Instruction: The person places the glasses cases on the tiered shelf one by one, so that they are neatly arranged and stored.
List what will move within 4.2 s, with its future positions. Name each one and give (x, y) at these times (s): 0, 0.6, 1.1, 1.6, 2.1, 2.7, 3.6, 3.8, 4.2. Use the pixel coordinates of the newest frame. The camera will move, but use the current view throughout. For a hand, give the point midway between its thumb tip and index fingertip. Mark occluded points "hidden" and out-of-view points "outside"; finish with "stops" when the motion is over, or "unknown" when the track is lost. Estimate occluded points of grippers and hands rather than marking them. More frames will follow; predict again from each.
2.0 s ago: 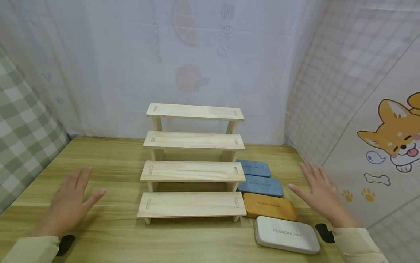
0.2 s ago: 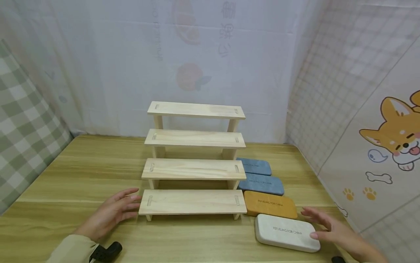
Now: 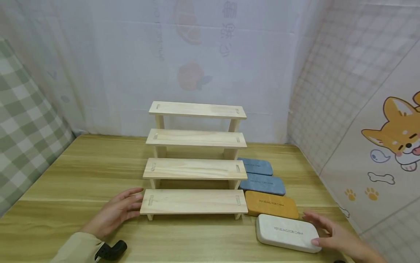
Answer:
white glasses case: (288, 233) (288, 233) (288, 232) (290, 233) (290, 220) (289, 203) (261, 145) (253, 136) (238, 120)
left hand: (144, 194) (148, 194) (150, 197) stops
right hand: (314, 226) (312, 235) (314, 237) (317, 237) unknown

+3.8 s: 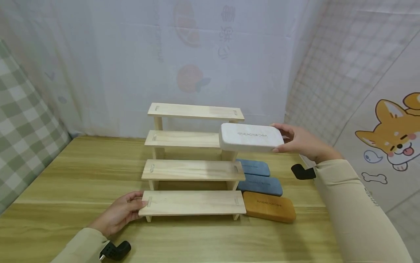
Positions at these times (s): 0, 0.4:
white glasses case: (251, 137) (236, 121)
right hand: (274, 139) (260, 124)

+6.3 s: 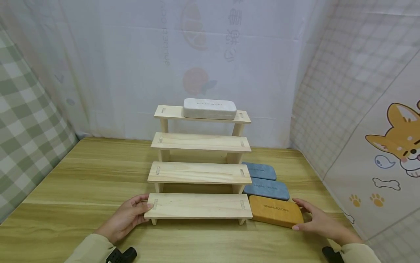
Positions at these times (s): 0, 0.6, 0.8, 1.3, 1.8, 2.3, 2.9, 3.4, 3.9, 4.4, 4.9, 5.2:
orange glasses case: (276, 211) (276, 211) (276, 211) (279, 212) (288, 211) (292, 194) (282, 164) (265, 146) (241, 137) (222, 136) (212, 136) (209, 137)
right hand: (299, 213) (296, 216) (296, 216) (300, 216) (314, 214) (318, 199) (307, 169) (286, 150) (262, 141) (243, 138) (233, 137) (230, 137)

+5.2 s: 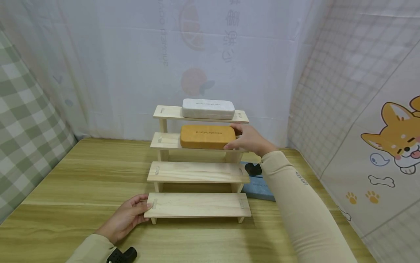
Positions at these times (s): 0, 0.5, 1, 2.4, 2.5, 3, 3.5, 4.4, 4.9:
right hand: (229, 137) (228, 137) (228, 136) (264, 152) (268, 154) (279, 169) (283, 182) (282, 191) (281, 192)

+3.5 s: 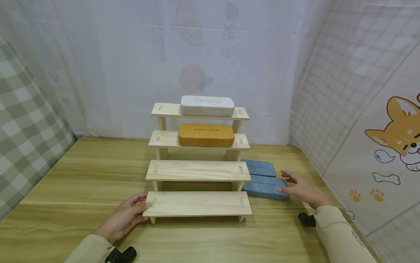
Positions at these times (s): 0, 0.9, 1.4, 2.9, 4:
blue glasses case: (265, 187) (265, 187) (266, 187) (279, 186) (285, 173)
right hand: (284, 181) (283, 189) (283, 190) (301, 187) (308, 175)

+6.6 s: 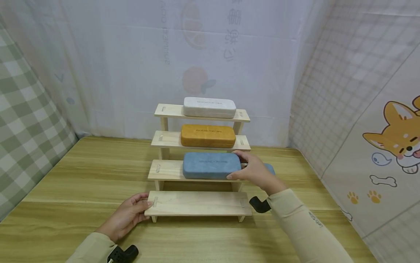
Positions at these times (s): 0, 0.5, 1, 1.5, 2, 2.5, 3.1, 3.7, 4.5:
blue glasses case: (270, 169) (270, 169) (270, 169) (270, 169) (270, 169) (270, 169) (270, 169) (270, 169) (261, 168)
right hand: (233, 165) (230, 165) (230, 165) (230, 165) (239, 165) (260, 163) (269, 163) (270, 167) (271, 172)

